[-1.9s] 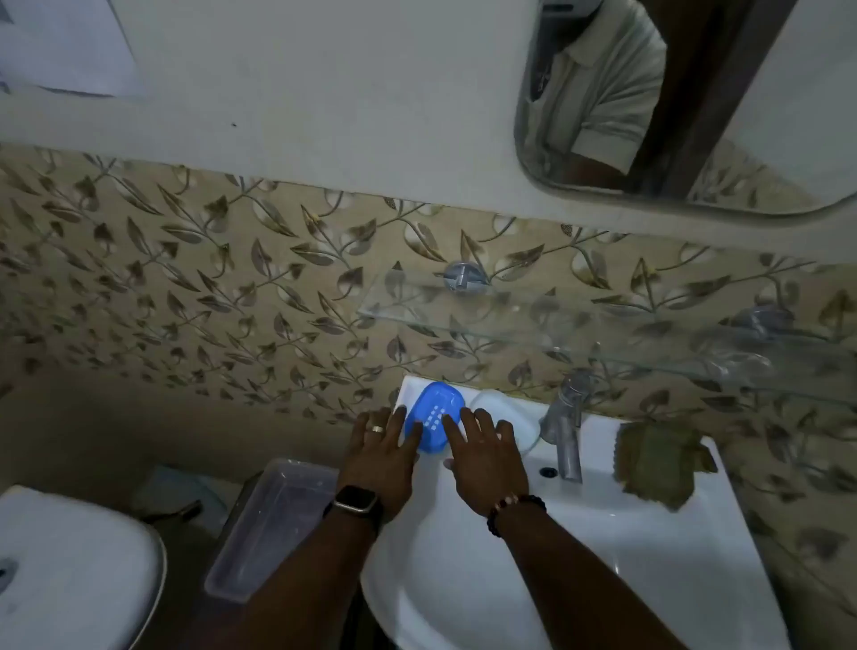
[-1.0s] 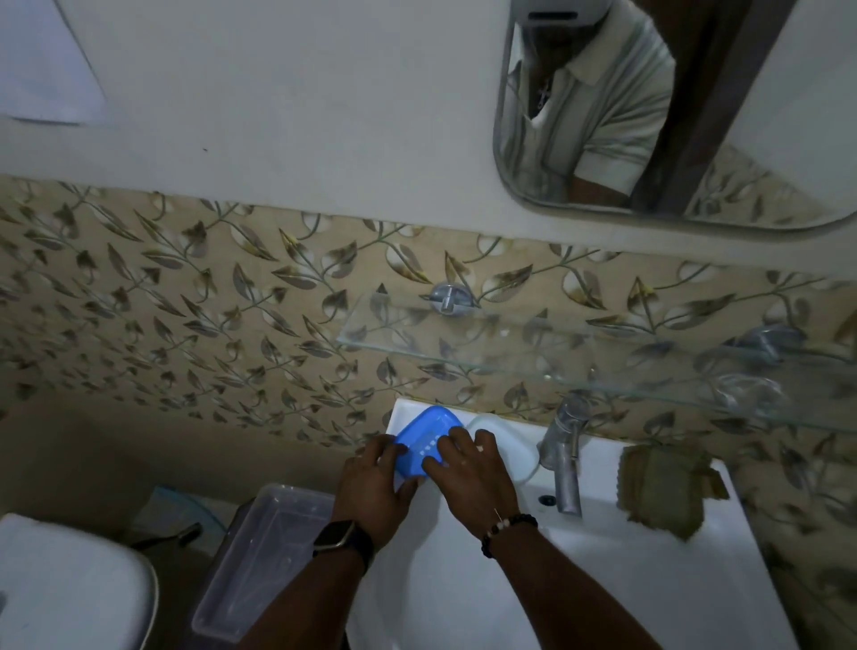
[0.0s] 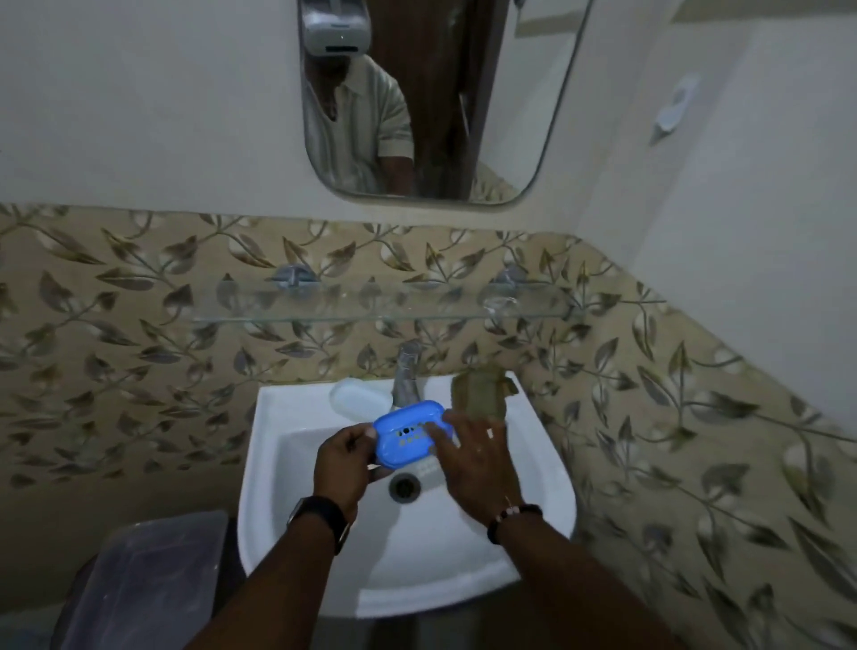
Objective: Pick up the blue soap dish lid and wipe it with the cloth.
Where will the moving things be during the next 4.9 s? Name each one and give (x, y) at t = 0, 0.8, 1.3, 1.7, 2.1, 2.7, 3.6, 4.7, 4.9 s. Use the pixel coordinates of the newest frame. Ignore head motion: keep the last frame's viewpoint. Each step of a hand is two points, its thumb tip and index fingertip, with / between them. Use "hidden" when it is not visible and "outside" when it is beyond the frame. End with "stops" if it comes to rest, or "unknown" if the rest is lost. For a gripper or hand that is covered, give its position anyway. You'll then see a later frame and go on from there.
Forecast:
blue soap dish lid: (411, 433) (425, 429) (424, 442) (423, 440) (433, 442) (404, 434) (397, 438) (403, 450) (413, 451)
olive green cloth: (481, 394) (476, 389) (481, 381) (486, 406) (426, 430) (426, 424) (419, 419) (415, 467) (438, 445)
left hand: (371, 434)/(382, 434) (387, 439)/(395, 430) (386, 447)/(390, 441) (382, 445)/(387, 442) (400, 441)/(406, 436) (366, 429)/(372, 424) (358, 430)/(362, 423) (367, 442)/(389, 437) (377, 440)/(394, 438)
right hand: (451, 445)/(433, 424) (467, 412)/(479, 396) (478, 407)/(484, 389) (494, 402)/(488, 399) (438, 463)/(415, 447) (442, 446)/(423, 441) (438, 434)/(425, 427) (437, 471)/(412, 458) (445, 437)/(423, 414)

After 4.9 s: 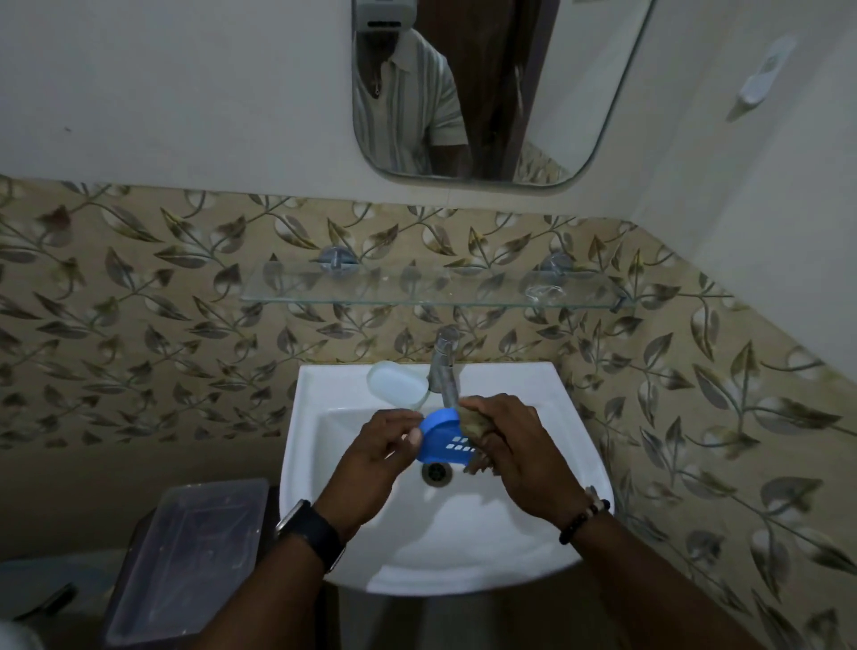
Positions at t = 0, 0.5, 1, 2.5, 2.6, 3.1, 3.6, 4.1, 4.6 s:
blue soap dish lid: (451, 438) (453, 427) (476, 394) (457, 417) (464, 417) (452, 402) (463, 424) (426, 428) (331, 383)
olive green cloth: (477, 434) (485, 405) (508, 406) (489, 399) (495, 393) (515, 401) (501, 479) (460, 474) (439, 459)
left hand: (416, 426)/(432, 425) (430, 416)/(433, 401) (455, 419)/(456, 405) (427, 414)/(432, 416) (435, 414)/(441, 417) (408, 401)/(416, 395) (433, 449)/(443, 429) (385, 432)/(390, 426) (303, 399)/(298, 390)
right hand: (485, 427)/(463, 402) (506, 399)/(485, 373) (513, 392)/(502, 380) (510, 428)/(485, 404) (511, 420)/(492, 388) (529, 423)/(512, 409) (495, 412)/(485, 410) (455, 416)/(456, 404) (433, 420)/(437, 408)

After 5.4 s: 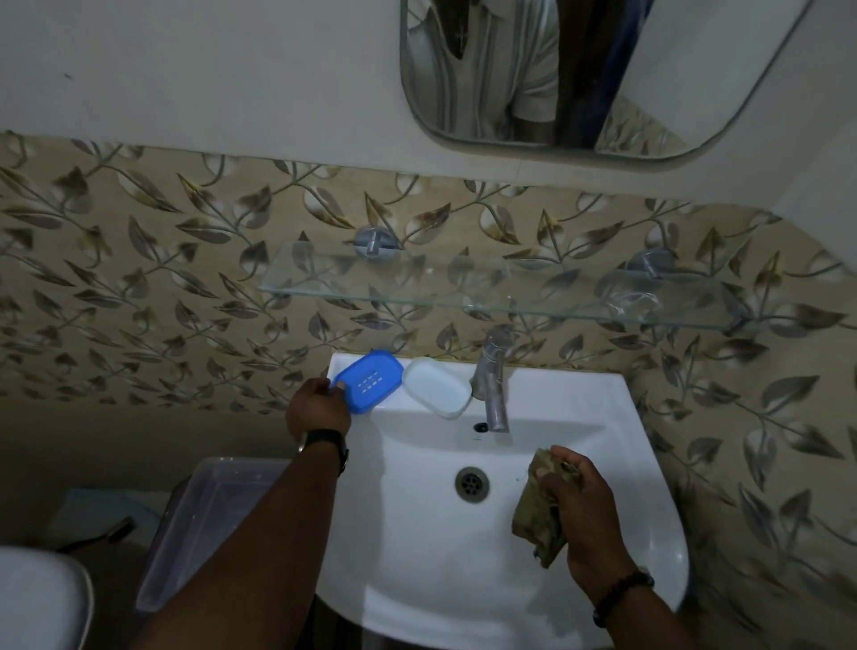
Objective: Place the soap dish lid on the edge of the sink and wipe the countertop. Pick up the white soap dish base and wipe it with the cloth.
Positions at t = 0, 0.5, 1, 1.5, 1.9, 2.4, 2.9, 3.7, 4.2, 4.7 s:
olive green cloth: (541, 505) (548, 494) (550, 477) (586, 452) (605, 400) (589, 383) (610, 380) (603, 409) stops
left hand: (341, 385)/(334, 389) (358, 392)/(345, 394) (538, 470)/(536, 491) (560, 444)/(560, 442) (579, 416)/(572, 395) (579, 421)/(584, 402) (618, 404)/(627, 384) (420, 366)/(391, 310) (409, 430)/(386, 386) (440, 436)/(437, 393)
right hand: (541, 475)/(546, 451) (549, 467)/(554, 445) (558, 461)/(558, 423) (601, 436)/(611, 410) (639, 381)/(632, 374) (600, 423)/(589, 401) (630, 406)/(638, 383) (433, 355)/(453, 277) (416, 427)/(429, 381) (462, 430)/(459, 432)

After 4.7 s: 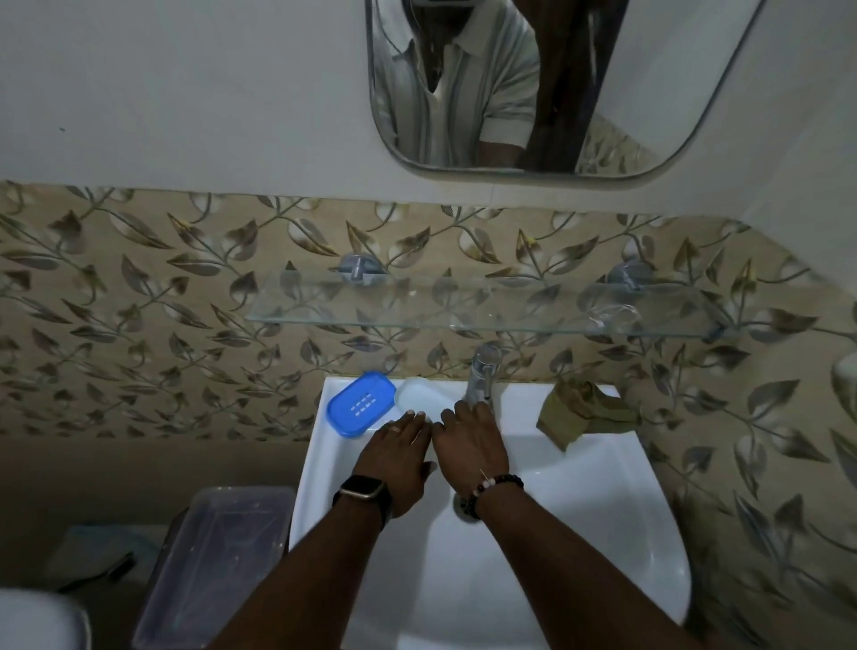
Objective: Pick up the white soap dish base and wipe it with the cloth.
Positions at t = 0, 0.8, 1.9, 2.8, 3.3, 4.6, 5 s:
white soap dish base: (424, 401) (423, 411) (450, 419) (495, 424) (491, 445) (490, 457) (480, 453)
olive green cloth: (581, 411) (581, 411) (581, 411) (571, 412) (560, 416) (507, 463) (499, 465)
left hand: (433, 455)/(428, 412) (407, 437)/(391, 418) (463, 439)/(452, 402) (461, 437)/(472, 433) (455, 457)/(470, 446) (442, 482)/(456, 476) (432, 475)/(438, 466)
right hand: (454, 449)/(451, 451) (445, 461)/(438, 468) (457, 492)/(442, 489) (590, 405)/(587, 388) (566, 410)/(566, 404) (534, 494)/(521, 473) (519, 472)/(524, 467)

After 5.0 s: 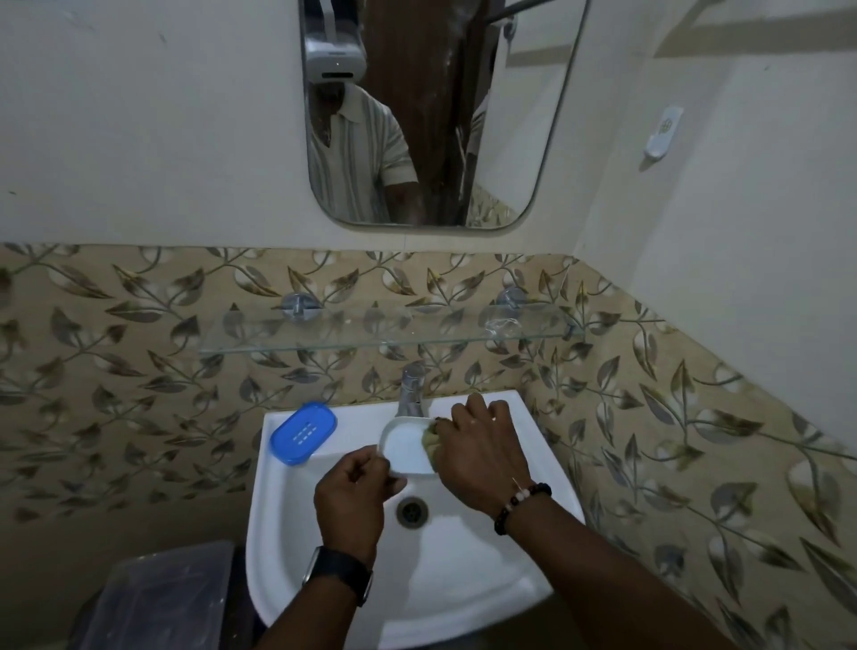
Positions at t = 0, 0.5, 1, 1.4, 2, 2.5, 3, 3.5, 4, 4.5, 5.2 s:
white soap dish base: (416, 446) (424, 451) (430, 471) (426, 459) (431, 432) (453, 405) (437, 453) (425, 435) (443, 450) (433, 447) (431, 448)
olive green cloth: (433, 444) (430, 465) (463, 468) (442, 447) (460, 424) (466, 438) (472, 444) (451, 432) (479, 442) (472, 435) (519, 377)
left hand: (380, 463)/(384, 454) (387, 451)/(386, 431) (411, 464)/(414, 448) (416, 440)/(412, 460) (403, 410)/(409, 433) (415, 435)/(427, 447) (409, 432)/(417, 448) (401, 436)/(412, 453) (412, 462)/(415, 457) (408, 443)/(412, 432) (400, 449)/(403, 433)
right hand: (448, 442)/(451, 441) (429, 487)/(421, 459) (449, 501)/(444, 476) (427, 471)/(431, 436) (470, 410)/(461, 395) (450, 434)/(439, 409) (470, 437)/(464, 420) (464, 438)/(452, 414) (483, 413)/(467, 414) (471, 435)/(469, 422) (522, 373)/(520, 366)

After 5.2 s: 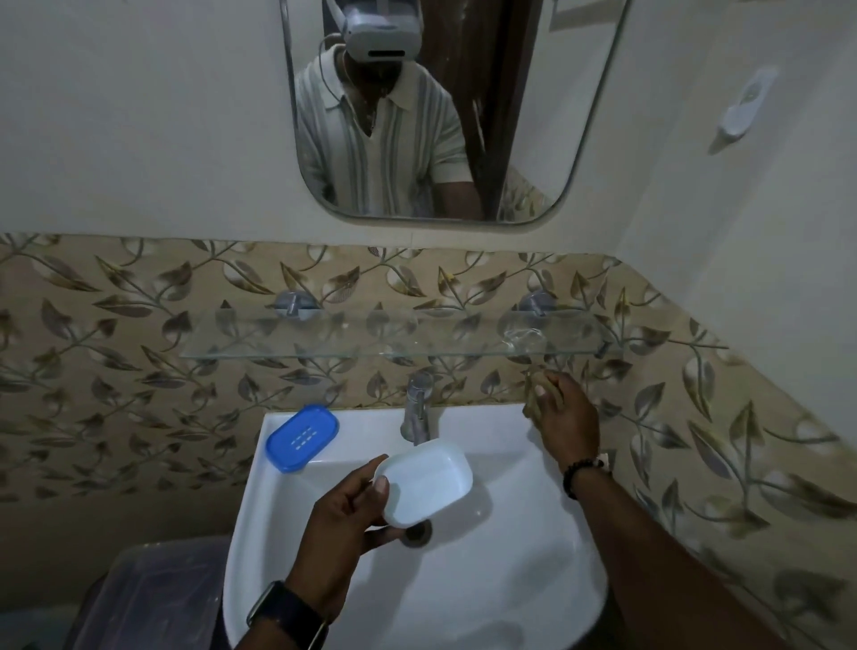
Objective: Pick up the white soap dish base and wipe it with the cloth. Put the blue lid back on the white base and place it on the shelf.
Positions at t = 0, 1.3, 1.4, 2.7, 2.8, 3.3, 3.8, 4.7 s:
blue soap dish lid: (301, 437) (301, 437) (301, 437) (301, 437) (302, 437) (311, 440) (340, 446) (402, 469)
white soap dish base: (423, 482) (445, 464) (445, 466) (196, 561) (198, 556) (209, 514) (247, 466) (377, 451)
olive green cloth: (538, 397) (503, 423) stops
left hand: (386, 482)/(394, 460) (408, 462)/(416, 449) (406, 464)/(414, 452) (128, 590)/(155, 563) (132, 584)/(157, 560) (155, 540)/(169, 523) (211, 483)/(219, 458) (349, 477)/(350, 434)
right hand: (543, 392)/(541, 383) (522, 433)/(521, 401) (524, 422)/(526, 392) (306, 480)/(289, 442) (309, 468)/(290, 440) (332, 469)/(306, 448) (378, 449)/(328, 416) (413, 454)/(404, 415)

